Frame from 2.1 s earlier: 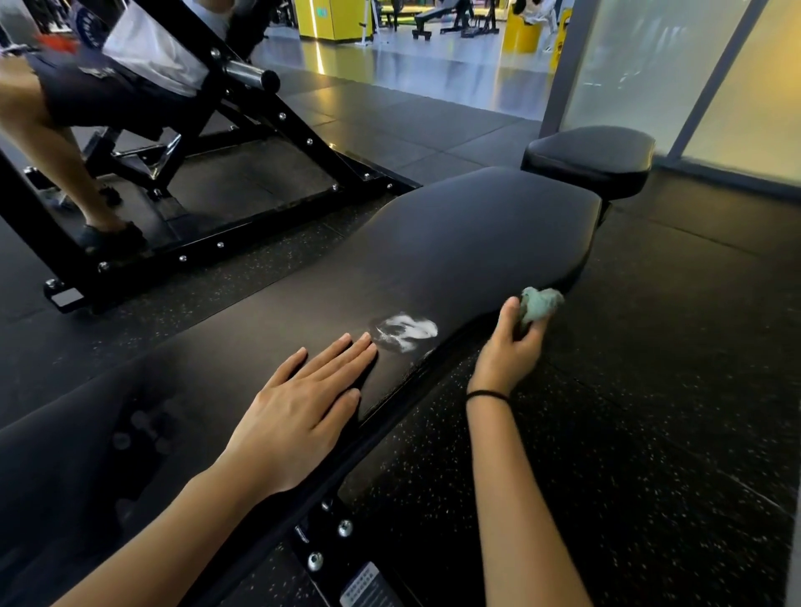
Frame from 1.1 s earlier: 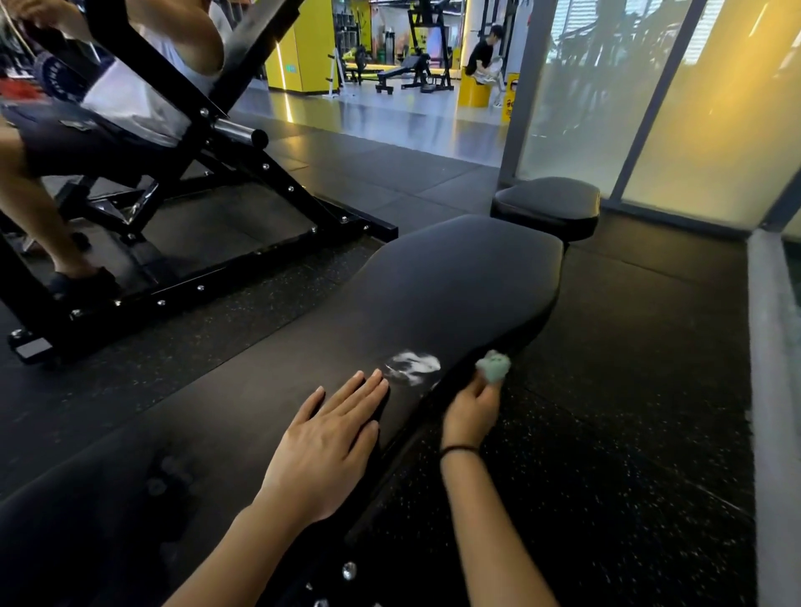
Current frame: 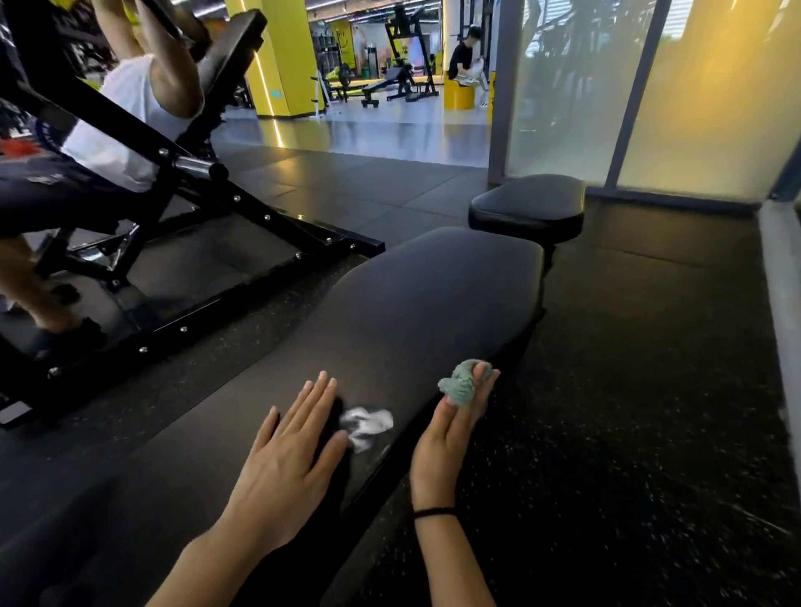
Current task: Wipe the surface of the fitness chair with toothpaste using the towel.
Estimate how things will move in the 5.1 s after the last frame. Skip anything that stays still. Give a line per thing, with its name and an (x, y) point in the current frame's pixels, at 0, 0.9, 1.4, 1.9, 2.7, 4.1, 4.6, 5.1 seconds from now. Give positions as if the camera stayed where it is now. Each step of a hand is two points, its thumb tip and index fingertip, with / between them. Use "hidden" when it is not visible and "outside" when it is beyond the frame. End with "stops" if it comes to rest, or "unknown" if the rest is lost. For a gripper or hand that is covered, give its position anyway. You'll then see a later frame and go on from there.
green mesh towel: (462, 382) (544, 308) (535, 325) (549, 273) (544, 302) hidden hidden (540, 336)
left hand: (346, 434)/(333, 370) (378, 446)/(343, 379) (470, 321)/(447, 285) (524, 309)/(515, 280) (526, 307)/(516, 277) unknown
right hand: (455, 390)/(486, 364) (540, 314)/(547, 298) (531, 333)/(540, 310) (545, 279)/(548, 267) (540, 305)/(541, 290) unknown

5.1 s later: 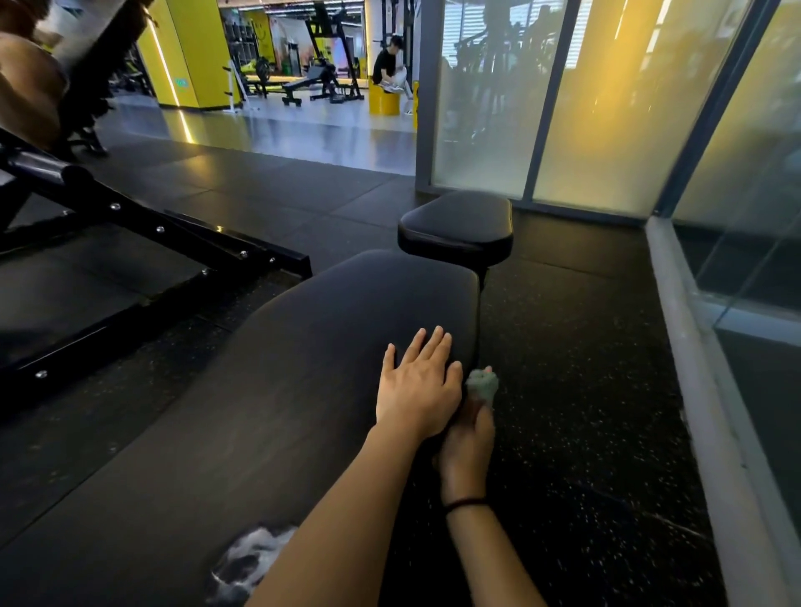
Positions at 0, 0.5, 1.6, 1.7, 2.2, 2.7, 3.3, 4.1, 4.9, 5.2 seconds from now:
green mesh towel: (482, 384) (478, 396) (430, 251) (436, 252) (416, 252) (402, 248) (367, 243) (411, 247) (288, 283) (336, 260)
left hand: (457, 359)/(449, 326) (459, 358)/(449, 324) (453, 270)/(441, 246) (454, 268)/(441, 246) (453, 272)/(423, 246) (452, 273)/(423, 248) (451, 275)/(423, 246) (409, 273)/(383, 248) (380, 282)/(354, 259) (380, 284)/(352, 262)
right hand: (467, 394)/(468, 384) (468, 404)/(462, 388) (435, 253)/(420, 265) (440, 256)/(425, 268) (418, 254)/(411, 270) (407, 255)/(398, 269) (364, 239)/(358, 250) (410, 250)/(426, 260) (289, 281)/(307, 296) (332, 260)/(361, 258)

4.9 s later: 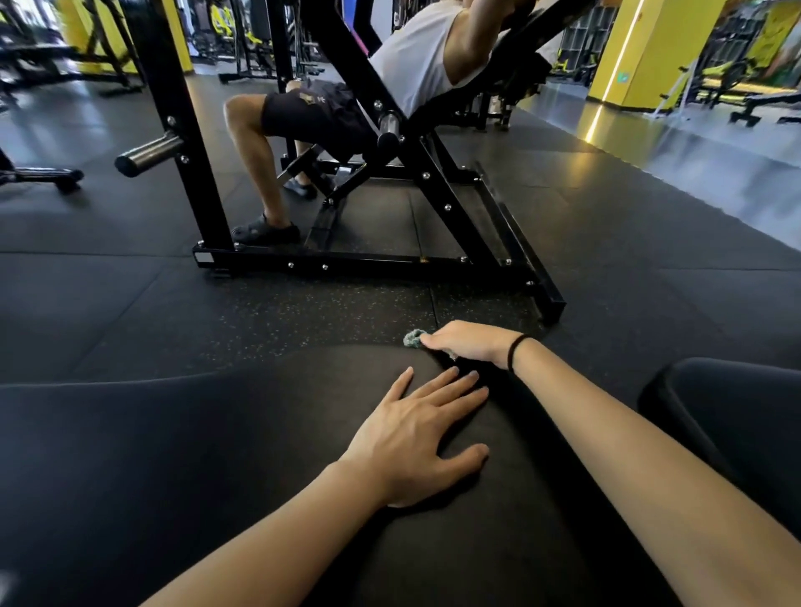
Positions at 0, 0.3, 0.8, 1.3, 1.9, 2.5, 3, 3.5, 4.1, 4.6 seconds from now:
green mesh towel: (416, 339) (498, 354) (434, 343) (426, 342) (415, 342) (266, 345) (375, 335) (287, 351) (353, 337) (66, 373)
left hand: (487, 444)/(493, 378) (487, 446)/(487, 380) (472, 435)/(461, 385) (299, 428)/(336, 381) (296, 423)/(333, 377) (296, 421)/(331, 375) (298, 422)/(333, 375) (297, 423)/(332, 375) (284, 422)/(321, 380) outside
right hand: (417, 339)/(427, 368) (496, 349)/(533, 377) (438, 341)/(451, 372) (423, 335)/(441, 353) (408, 336)/(437, 367) (289, 356)/(268, 345) (381, 340)/(390, 353) (291, 351)/(286, 363) (358, 333)/(362, 346) (61, 372)/(85, 385)

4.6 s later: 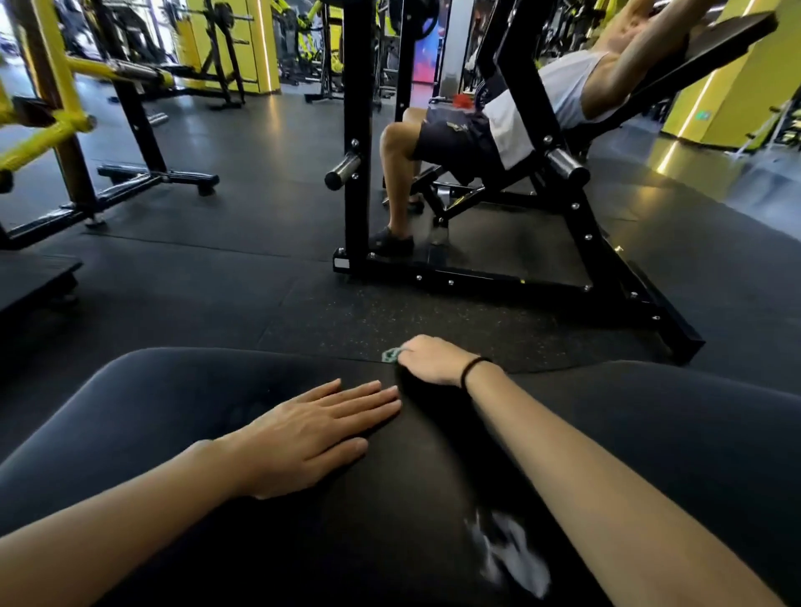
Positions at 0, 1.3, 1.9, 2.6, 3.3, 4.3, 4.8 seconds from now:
green mesh towel: (392, 355) (456, 359) (209, 338) (209, 341) (168, 341) (442, 359) (295, 344)
left hand: (376, 438)/(412, 400) (352, 427)/(387, 390) (184, 415)/(223, 361) (195, 417)/(223, 364) (185, 417)/(221, 364) (178, 421)/(222, 368) (179, 420)/(222, 367)
right hand: (396, 355)/(398, 368) (455, 367)/(461, 374) (207, 340)/(215, 359) (203, 343)/(221, 363) (162, 344)/(172, 356) (452, 364)/(463, 387) (303, 347)/(310, 368)

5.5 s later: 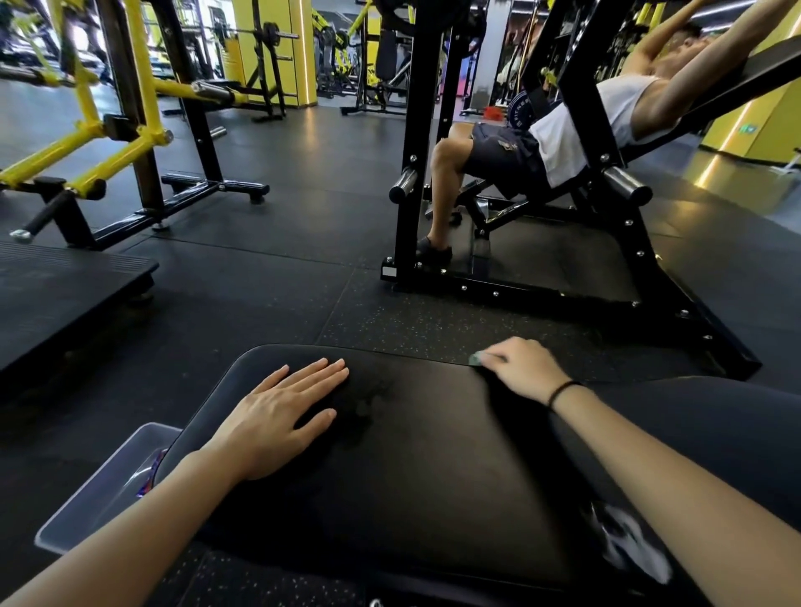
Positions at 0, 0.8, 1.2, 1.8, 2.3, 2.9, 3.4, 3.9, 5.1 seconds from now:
green mesh towel: (477, 359) (476, 340) (547, 367) (610, 471) (634, 456) (490, 486) (506, 413) (523, 479) (629, 453)
left hand: (332, 410)/(353, 365) (348, 400)/(350, 361) (539, 344)/(533, 307) (640, 388)/(595, 413) (618, 434)/(611, 401) (418, 417)/(429, 396) (436, 441)/(435, 387) (430, 450)/(437, 389) (565, 470)/(557, 409)
right hand: (479, 356)/(484, 378) (510, 289)/(478, 307) (549, 334)/(516, 326) (628, 424)/(593, 413) (677, 393)/(587, 403) (463, 538)/(463, 440) (437, 399)/(447, 360) (441, 491)/(453, 415) (565, 433)/(555, 386)

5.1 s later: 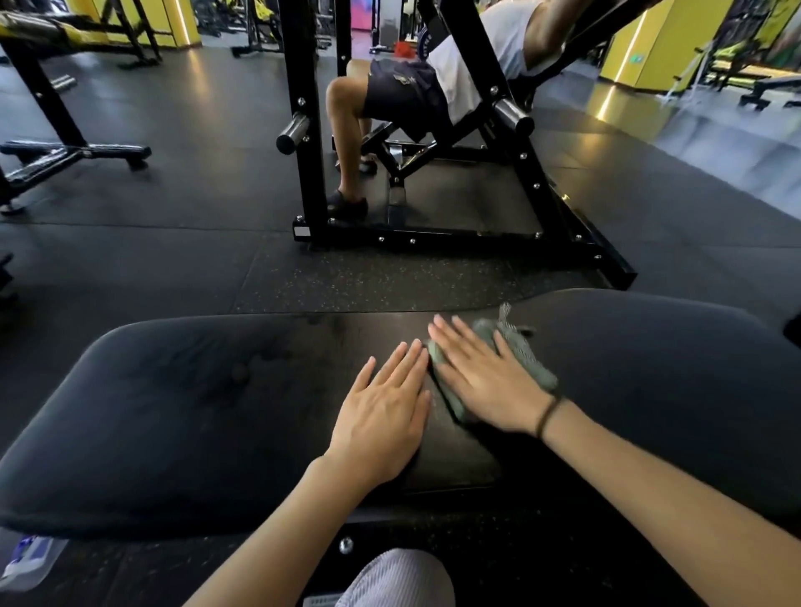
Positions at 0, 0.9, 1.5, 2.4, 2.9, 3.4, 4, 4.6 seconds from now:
green mesh towel: (492, 365) (467, 318) (537, 379) (469, 456) (558, 443) (614, 379) (572, 322) (704, 447)
left hand: (426, 391)/(429, 338) (427, 381)/(420, 323) (429, 382)/(421, 328) (414, 362)/(414, 331) (428, 384)/(423, 334) (436, 394)/(426, 338) (554, 388)/(540, 333) (557, 388)/(538, 336)
right hand: (435, 359)/(432, 318) (424, 304)/(426, 280) (494, 385)/(471, 340) (380, 484)/(382, 429) (491, 415)/(493, 388) (565, 361)/(558, 324) (533, 310)/(524, 283) (662, 440)/(616, 383)

